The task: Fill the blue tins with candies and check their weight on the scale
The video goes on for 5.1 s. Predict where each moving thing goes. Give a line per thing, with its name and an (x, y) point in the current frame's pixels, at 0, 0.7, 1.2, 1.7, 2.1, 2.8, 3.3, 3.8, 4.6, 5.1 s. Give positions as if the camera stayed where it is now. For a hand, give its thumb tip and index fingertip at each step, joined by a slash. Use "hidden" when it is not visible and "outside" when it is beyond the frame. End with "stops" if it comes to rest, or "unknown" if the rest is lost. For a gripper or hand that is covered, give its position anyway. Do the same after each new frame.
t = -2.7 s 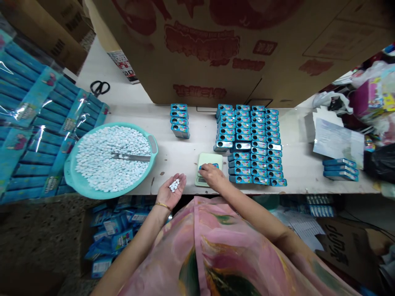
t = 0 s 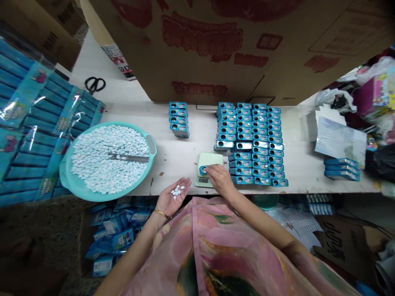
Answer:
blue candy tin: (204, 170) (204, 170) (204, 170) (204, 170) (204, 170) (204, 170) (208, 170) (188, 149) (178, 136) (178, 136)
blue candy tin: (225, 146) (225, 146) (225, 146) (225, 146) (225, 146) (225, 146) (225, 146) (225, 146) (216, 149) (207, 168)
handful of white candies: (177, 192) (181, 203) (182, 194) (174, 196) (185, 192) (177, 193) (158, 195) (155, 197) (164, 191) (171, 197)
left hand: (178, 185)/(184, 177) (184, 191)/(186, 191) (182, 185)/(189, 180) (174, 189)/(180, 182) (184, 182)/(191, 178) (177, 182)/(184, 176) (157, 188)/(159, 180) (155, 190)/(156, 180) (165, 183)/(169, 177) (170, 186)/(179, 180)
right hand: (208, 173)/(202, 171) (187, 202)/(184, 200) (211, 169)/(205, 167) (224, 165)/(220, 161) (198, 186)/(193, 180) (218, 163)/(213, 162) (213, 175)/(210, 160) (191, 154)/(189, 145) (221, 153)/(217, 152) (180, 197)/(178, 194)

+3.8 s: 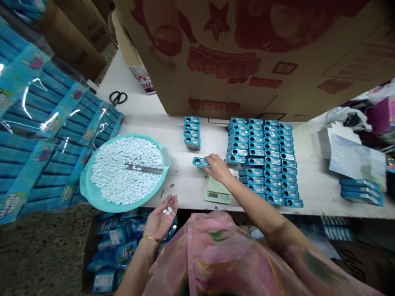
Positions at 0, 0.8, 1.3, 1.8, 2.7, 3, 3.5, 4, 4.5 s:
blue candy tin: (201, 163) (192, 149) stops
blue candy tin: (236, 160) (228, 165) (219, 183) stops
handful of white candies: (168, 211) (178, 206) (184, 212) hidden hidden hidden hidden hidden hidden
handful of white candies: hidden hidden hidden hidden hidden hidden (124, 187) (161, 188) (195, 189)
left hand: (168, 204)/(169, 193) (179, 197)/(183, 192) (183, 200)/(192, 195) (187, 207)/(195, 204) unknown
right hand: (205, 168)/(203, 160) (234, 169)/(230, 168) (193, 213)/(191, 210) (189, 228)/(186, 225) (222, 185)/(216, 183) (225, 189)/(219, 186) (206, 206)/(201, 207) (176, 208)/(172, 204) (200, 193)/(197, 191)

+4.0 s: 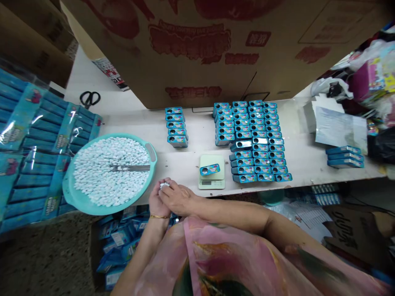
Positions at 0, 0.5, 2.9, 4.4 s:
handful of white candies: (148, 183) (183, 179) (176, 210) (167, 204)
right hand: (164, 199)/(161, 196) (188, 181)/(185, 181) (183, 206)/(182, 206) (213, 145)/(211, 142)

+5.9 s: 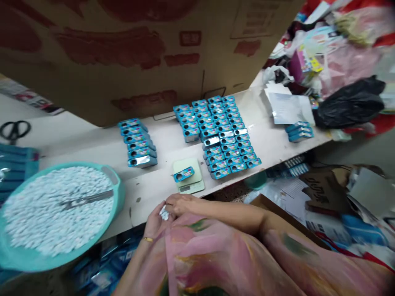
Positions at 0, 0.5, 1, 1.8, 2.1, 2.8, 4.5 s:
handful of white candies: (164, 213) (160, 206) (157, 222) (155, 214) (157, 216) (154, 221) (155, 219)
left hand: (166, 203)/(170, 196) (158, 197)/(162, 191) (159, 210)/(166, 202) (154, 204)/(160, 196) (155, 207)/(161, 197) (155, 208)/(162, 196) (157, 208)/(160, 203)
right hand: (167, 216)/(167, 213) (177, 181)/(171, 180) (163, 221)/(160, 219) (175, 180)/(173, 179) (171, 191)/(168, 192) (160, 221)/(156, 222) unknown

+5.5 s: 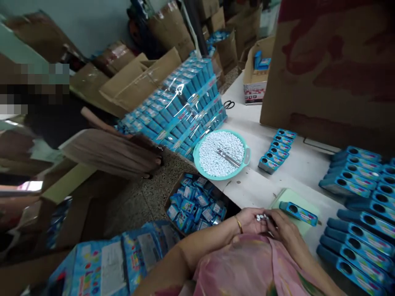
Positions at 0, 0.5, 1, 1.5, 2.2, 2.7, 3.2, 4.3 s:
blue candy tin: (299, 214) (299, 214) (299, 214) (299, 214) (299, 214) (299, 214) (262, 172) (263, 169)
blue candy tin: (341, 184) (341, 184) (341, 184) (341, 184) (341, 184) (341, 184) (341, 184) (296, 208)
handful of white candies: (260, 217) (247, 217) (238, 210) (237, 210) (249, 223) (256, 222) (238, 208) (243, 210)
left hand: (265, 210)/(270, 213) (250, 212)/(253, 209) (241, 207)/(244, 202) (239, 206)/(243, 204) (253, 212)/(262, 217) (259, 214)/(265, 218) (240, 203)/(245, 202) (246, 203)/(250, 204)
right hand: (269, 220)/(262, 215) (320, 218)/(317, 215) (314, 223)/(311, 220) (302, 212)/(298, 209) (251, 226)/(251, 224) (268, 223)/(266, 215) (268, 178)/(267, 172) (278, 214)/(273, 208)

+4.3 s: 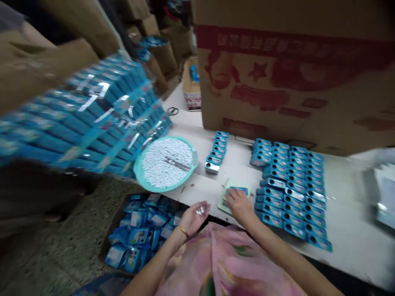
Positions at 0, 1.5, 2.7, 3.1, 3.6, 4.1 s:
blue candy tin: (238, 192) (242, 191) (215, 197) (239, 194) stops
handful of white candies: (200, 211) (216, 211) (207, 195) (207, 201) (205, 212) (203, 218)
left hand: (202, 204)/(206, 203) (214, 202)/(218, 204) (210, 187)/(211, 187) (207, 193)/(209, 192) (207, 205)/(213, 202) (207, 209)/(213, 206)
right hand: (227, 202)/(223, 199) (228, 208)/(225, 199) (225, 201)/(219, 191) (242, 198)/(243, 192) (210, 214)/(207, 211) unknown

